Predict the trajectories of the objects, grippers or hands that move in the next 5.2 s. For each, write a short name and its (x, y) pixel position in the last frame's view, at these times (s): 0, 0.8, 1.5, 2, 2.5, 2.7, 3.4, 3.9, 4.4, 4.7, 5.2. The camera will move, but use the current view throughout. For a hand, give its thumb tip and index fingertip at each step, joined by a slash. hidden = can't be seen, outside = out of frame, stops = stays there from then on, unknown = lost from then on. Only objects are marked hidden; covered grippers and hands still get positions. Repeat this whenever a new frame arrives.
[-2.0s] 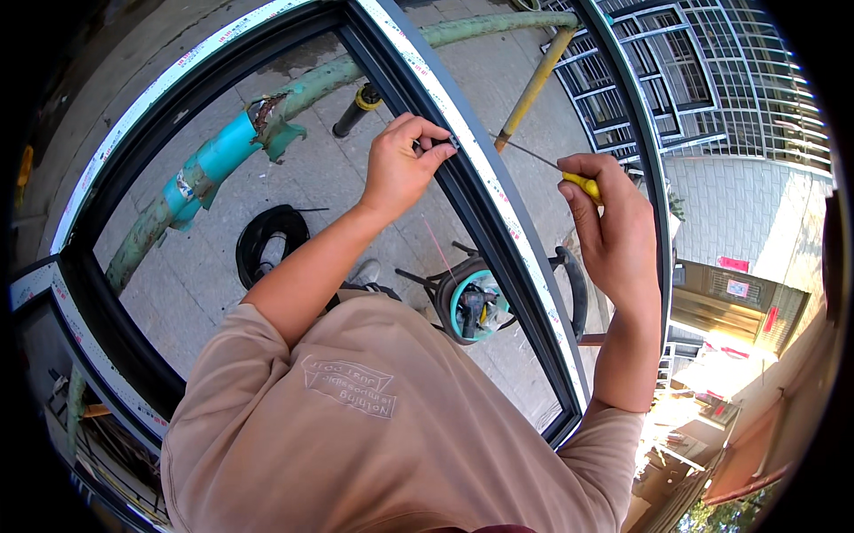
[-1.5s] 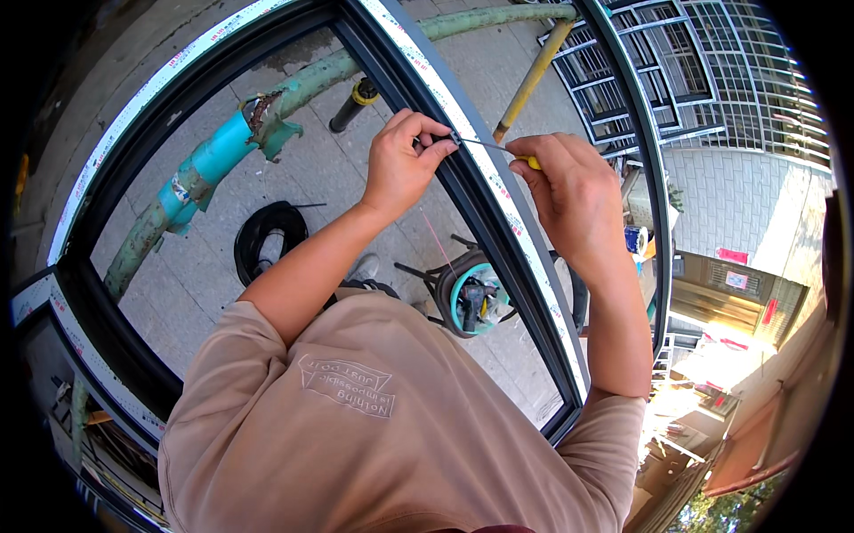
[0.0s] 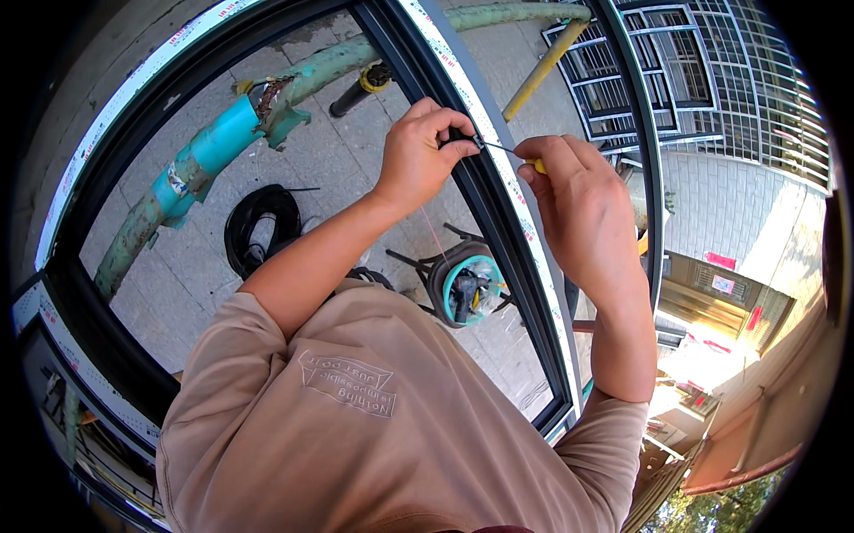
yellow T-handle hex key: (532, 163) (528, 148) (540, 159) (535, 150) (539, 156) (534, 154) (540, 136) (534, 131) (531, 141) (531, 152) (538, 135)
right hand: (529, 175)/(530, 156) (531, 159)/(525, 137) (557, 196)/(519, 142) (543, 121)/(566, 162) (531, 163)/(529, 115) (541, 174)/(539, 134) (534, 160)/(531, 119) (552, 136)/(550, 115) (550, 145)/(568, 139) (548, 147)/(540, 133) (547, 151)/(552, 122)

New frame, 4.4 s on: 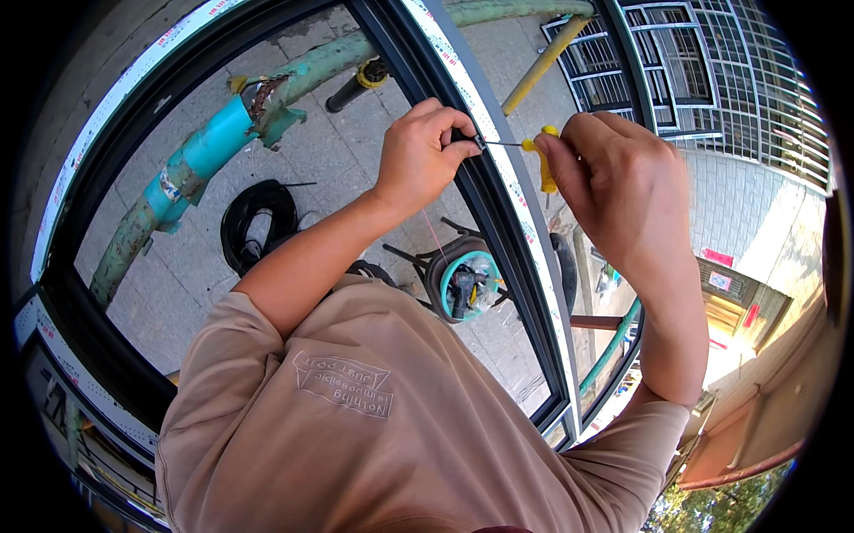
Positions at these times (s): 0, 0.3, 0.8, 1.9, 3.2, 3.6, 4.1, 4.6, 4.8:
right hand: (556, 151)/(574, 145) (554, 153)/(546, 139) (553, 158)/(558, 127) (543, 150)/(540, 133) (538, 160)/(543, 136) (554, 162)/(551, 135) (542, 175)/(545, 130) (542, 177)/(524, 129) (552, 187)/(534, 142)

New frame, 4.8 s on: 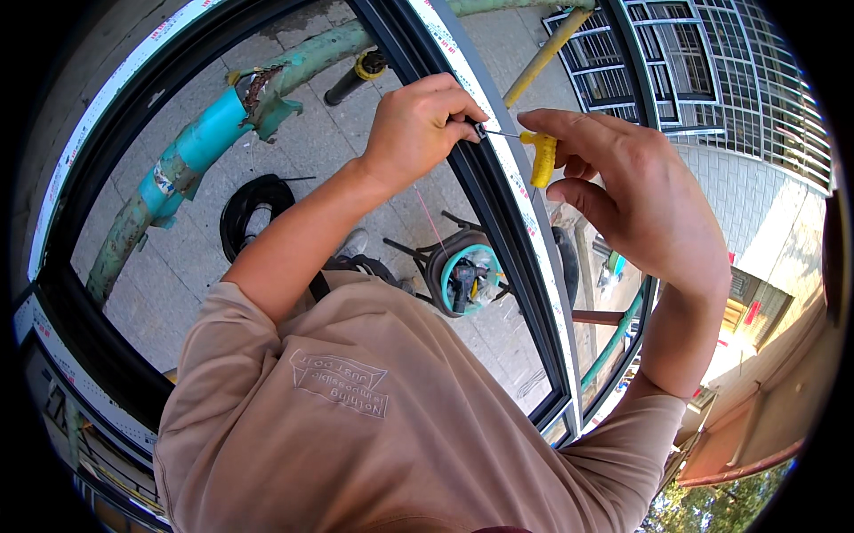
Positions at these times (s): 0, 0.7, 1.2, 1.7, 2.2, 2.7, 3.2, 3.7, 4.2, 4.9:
right hand: (555, 176)/(535, 130) (544, 166)/(549, 112) (547, 154)/(526, 124) (541, 161)/(548, 137) (536, 149)/(540, 108) (538, 136)/(556, 132) (551, 159)/(550, 131) (565, 162)/(531, 101) (558, 160)/(538, 101) (552, 181)/(507, 116)

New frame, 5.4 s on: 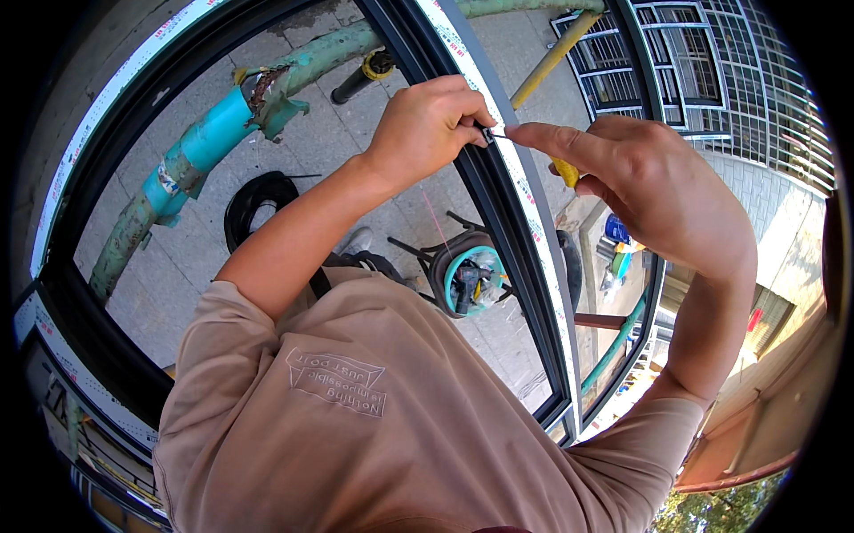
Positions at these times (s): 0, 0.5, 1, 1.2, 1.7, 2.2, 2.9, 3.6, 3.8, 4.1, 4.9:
yellow T-handle hex key: (564, 168) (536, 145) (537, 138) (536, 127) (631, 126) (605, 294) (561, 356) (552, 386) (549, 384) stops
small metal lock block: hidden hidden (380, 133) (359, 146) (401, 169) (459, 206) (524, 304) (552, 377) (551, 372) (554, 365) (554, 363)
left hand: (476, 137)/(479, 121) (475, 133)/(481, 119) (412, 142)/(410, 107) (387, 149)/(381, 118) (407, 183)/(423, 160) (465, 224)/(476, 196) (525, 314)/(534, 303) (546, 380)/(565, 379) (545, 372)/(577, 368) (548, 363)/(581, 354) (553, 362)/(580, 359)
right hand: (587, 187)/(528, 132) (529, 162)/(565, 139) (524, 154)/(564, 138) (521, 150)/(565, 152) (620, 139)/(633, 126) (592, 288)/(600, 273) (555, 350)/(556, 345) (557, 379)/(546, 376) (555, 376)/(546, 373) (556, 369)/(547, 368) (554, 369)/(549, 364)

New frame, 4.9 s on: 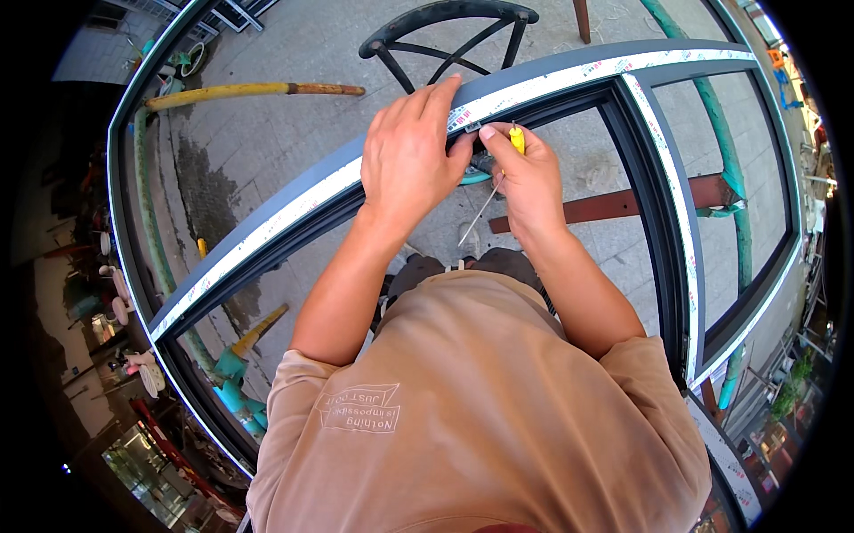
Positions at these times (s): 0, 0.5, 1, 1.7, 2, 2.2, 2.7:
yellow T-handle hex key: (516, 141) (506, 138) (508, 127) (520, 124) (516, 113) (514, 113) (529, 132)
small metal lock block: (474, 127) (468, 129) (471, 125) (480, 122) (481, 123) (479, 122) (492, 133)
left hand: (462, 136)/(458, 80) (459, 135)/(458, 88) (461, 136)/(463, 87) (469, 133)/(468, 78) (469, 140)/(476, 90) (468, 136)/(477, 96) (477, 148)/(481, 102)
right hand: (483, 132)/(481, 135) (474, 130)/(472, 135) (476, 120)/(471, 127) (485, 116)/(490, 124) (485, 115)/(488, 126) (484, 115)/(488, 127) (496, 127)/(499, 133)

